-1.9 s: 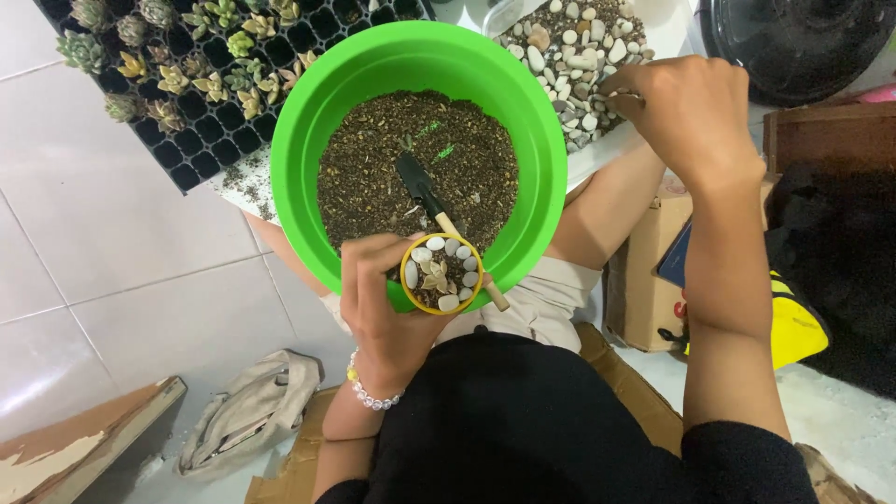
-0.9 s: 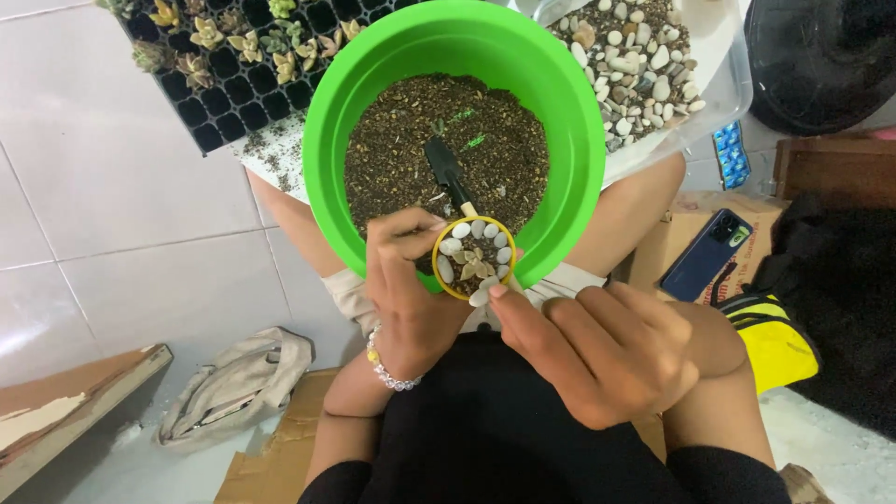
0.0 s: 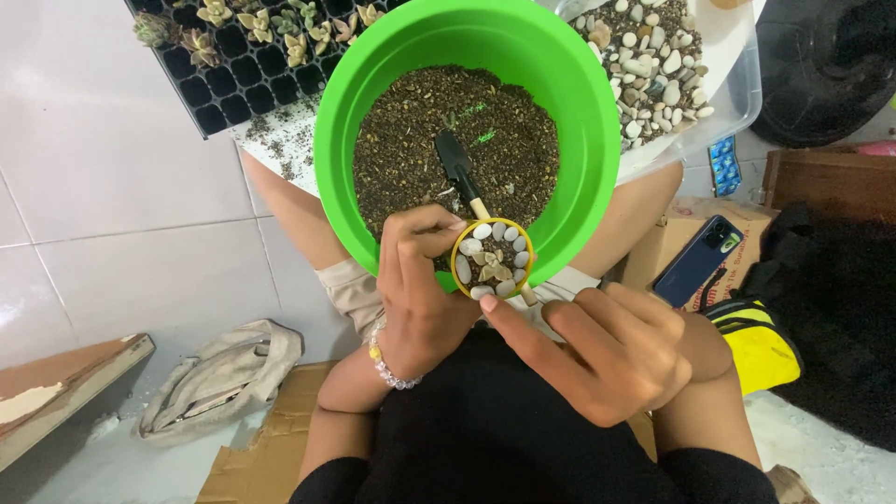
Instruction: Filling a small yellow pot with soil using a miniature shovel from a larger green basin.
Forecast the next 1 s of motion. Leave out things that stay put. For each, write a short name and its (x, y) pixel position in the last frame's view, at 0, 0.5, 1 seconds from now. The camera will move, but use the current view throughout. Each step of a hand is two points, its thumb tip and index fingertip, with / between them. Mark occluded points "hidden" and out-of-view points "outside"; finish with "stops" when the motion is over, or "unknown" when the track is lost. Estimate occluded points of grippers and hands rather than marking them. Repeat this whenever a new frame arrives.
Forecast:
right hand: (522, 304)/(494, 297) (509, 297)/(498, 295) (510, 324)/(499, 307)

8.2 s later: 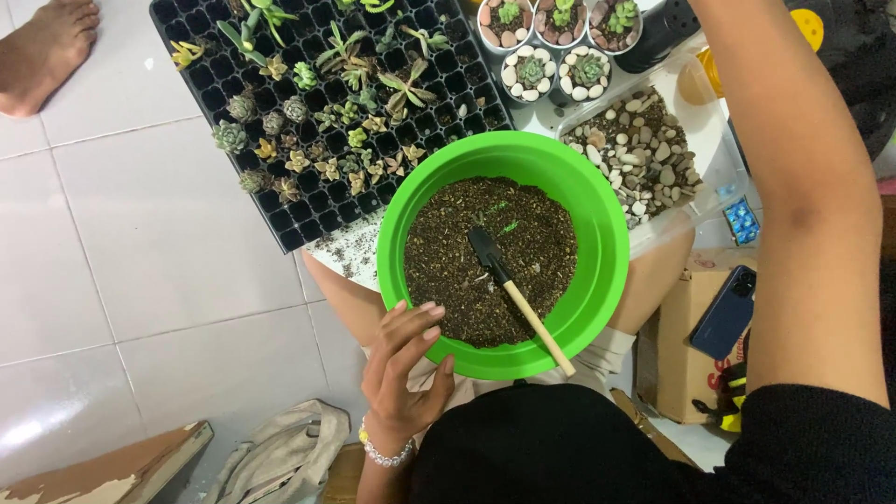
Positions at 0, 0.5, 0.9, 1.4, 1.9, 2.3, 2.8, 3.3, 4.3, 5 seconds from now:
stack of yellow plastic pots: (804, 31) (804, 31) (804, 31) (782, 66) (772, 78) (836, 91) (600, 374) (568, 443) (668, 441) (730, 82)
left hand: (454, 351)/(436, 332) (455, 353)/(437, 333) (459, 353)/(440, 336) (461, 352)/(442, 332) (465, 359)/(442, 337) (462, 364)/(439, 345) (572, 396)/(541, 320) (522, 419)/(499, 337) (581, 431)/(558, 387) (428, 393)/(394, 360)

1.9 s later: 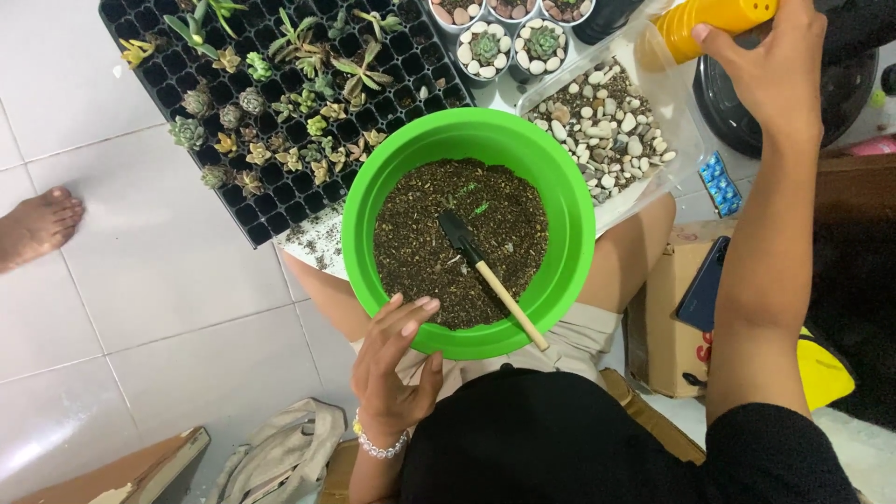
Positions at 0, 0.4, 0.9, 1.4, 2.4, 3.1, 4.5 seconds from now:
stack of yellow plastic pots: (711, 20) (777, 29) (553, 337) (524, 407) (633, 402) (699, 44) (668, 62)
left hand: (445, 342)/(417, 320) (442, 347)/(414, 328) (550, 370)/(509, 294) (500, 397)/(471, 315) (562, 405)/(524, 359) (409, 378)/(371, 346) (527, 402)/(511, 365)
right hand: (704, 27)/outside (796, 24)/(834, 3) (554, 368)/(600, 257) (569, 405)/(603, 318) (616, 416)/(623, 327) (694, 56)/(739, 30) (549, 416)/(556, 340)

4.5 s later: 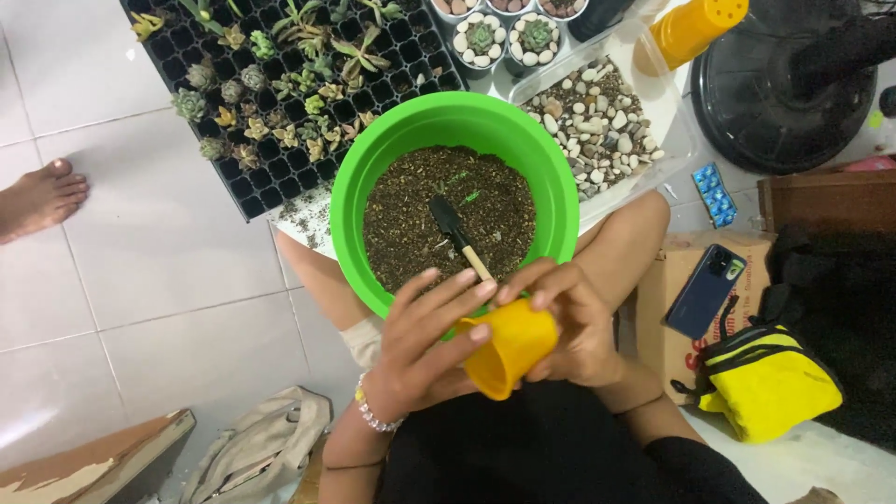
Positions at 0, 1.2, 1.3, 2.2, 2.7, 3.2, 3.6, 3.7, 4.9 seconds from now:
small yellow plastic pot: (510, 347) (307, 349) (309, 346) (308, 342) (307, 322) (324, 310) (386, 261) (391, 258) (462, 352)
miniature shovel with wooden handle: (473, 260) (443, 221) (443, 219) (441, 248) (456, 276) (480, 272) (558, 270) (551, 276) hidden
left hand: (512, 375)/(495, 331) (357, 363)/(289, 322) (357, 359)/(285, 321) (339, 385)/(292, 311) (326, 362)/(292, 285) (354, 338)/(305, 278) (396, 274)/(349, 240) (401, 276)/(357, 242) (459, 371)/(452, 321)
right hand: (529, 376)/(537, 305) (480, 262)/(473, 248) (465, 269)/(471, 246) (472, 277)/(459, 272) (492, 294)/(478, 288) (544, 285)/(527, 282) (652, 289)/(646, 280) (637, 293)/(630, 284) (480, 278)/(467, 264)

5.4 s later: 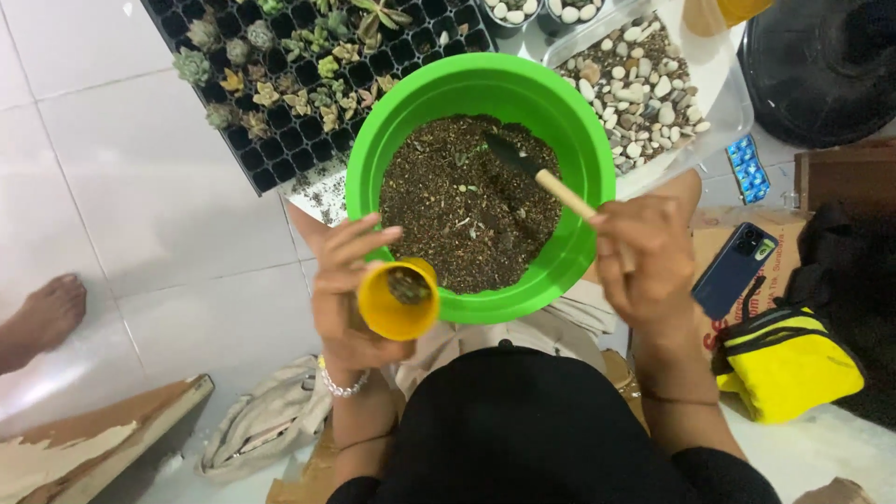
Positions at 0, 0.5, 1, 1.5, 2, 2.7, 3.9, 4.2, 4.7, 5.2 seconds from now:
small yellow plastic pot: (399, 298) (372, 251) (369, 246) (374, 246) (423, 235) (421, 239) (411, 229) (403, 228) (432, 228) (423, 227)
miniature shovel with wooden handle: (552, 185) (488, 229) (484, 256) (552, 257) (560, 266) (619, 269) (539, 287) (571, 265) (515, 255) (610, 243)
left hand: (428, 318)/(388, 267) (407, 267)/(342, 229) (405, 262)/(333, 223) (409, 260)/(344, 223) (433, 256)/(399, 213) (428, 261)/(396, 217) (430, 235)/(382, 204) (422, 242)/(376, 204) (443, 250)/(407, 200) (434, 246)/(395, 199)
right hand: (600, 232)/(589, 210) (535, 272)/(515, 269) (549, 283)/(526, 274) (643, 279)/(643, 272) (657, 277)/(652, 273) (717, 319)/(746, 308) (605, 298)/(610, 291) (671, 273)/(676, 260) (601, 319)/(616, 297) (685, 292)/(691, 276)

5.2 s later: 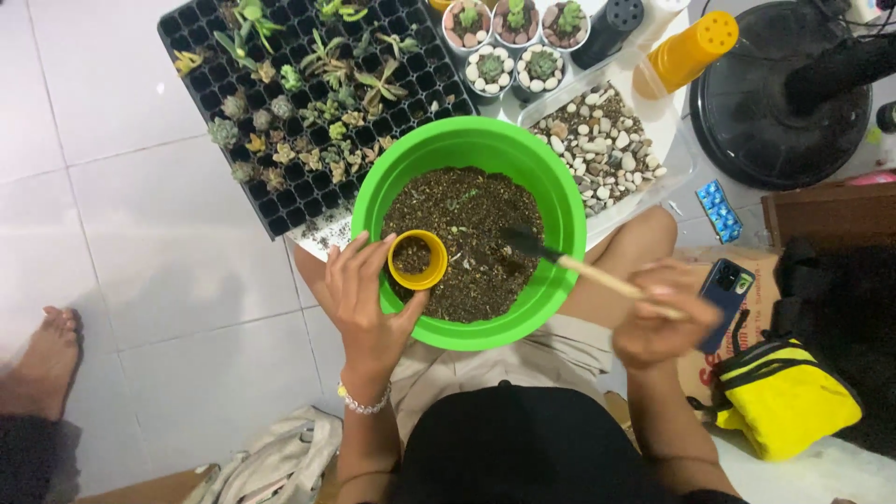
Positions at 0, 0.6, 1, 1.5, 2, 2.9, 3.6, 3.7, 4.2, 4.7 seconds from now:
small yellow plastic pot: (417, 260) (420, 262) (413, 265) (417, 275) (429, 266) (393, 263) (394, 266) (394, 268) (386, 263) (424, 255)
miniature shovel with wooden handle: (582, 269) (528, 309) (542, 296) (581, 277) (528, 299) (520, 207) (503, 295) (500, 301) (541, 281) (571, 268)
left hand: (427, 278)/(392, 236) (435, 282)/(392, 241) (431, 285)/(387, 244) (425, 298)/(391, 254) (433, 292)/(401, 247) (410, 271)/(359, 241) (420, 284)/(363, 249) (424, 288)/(362, 249) (417, 279)/(355, 244) (435, 279)/(397, 236)
right hand: (649, 307)/(655, 294) (575, 324)/(572, 319) (603, 292)/(600, 289) (673, 275)/(675, 269) (609, 374)/(622, 357) (538, 239)/(540, 242) (548, 309)/(537, 308) (550, 310)/(539, 310) (623, 276)/(604, 278) (674, 284)/(664, 279)

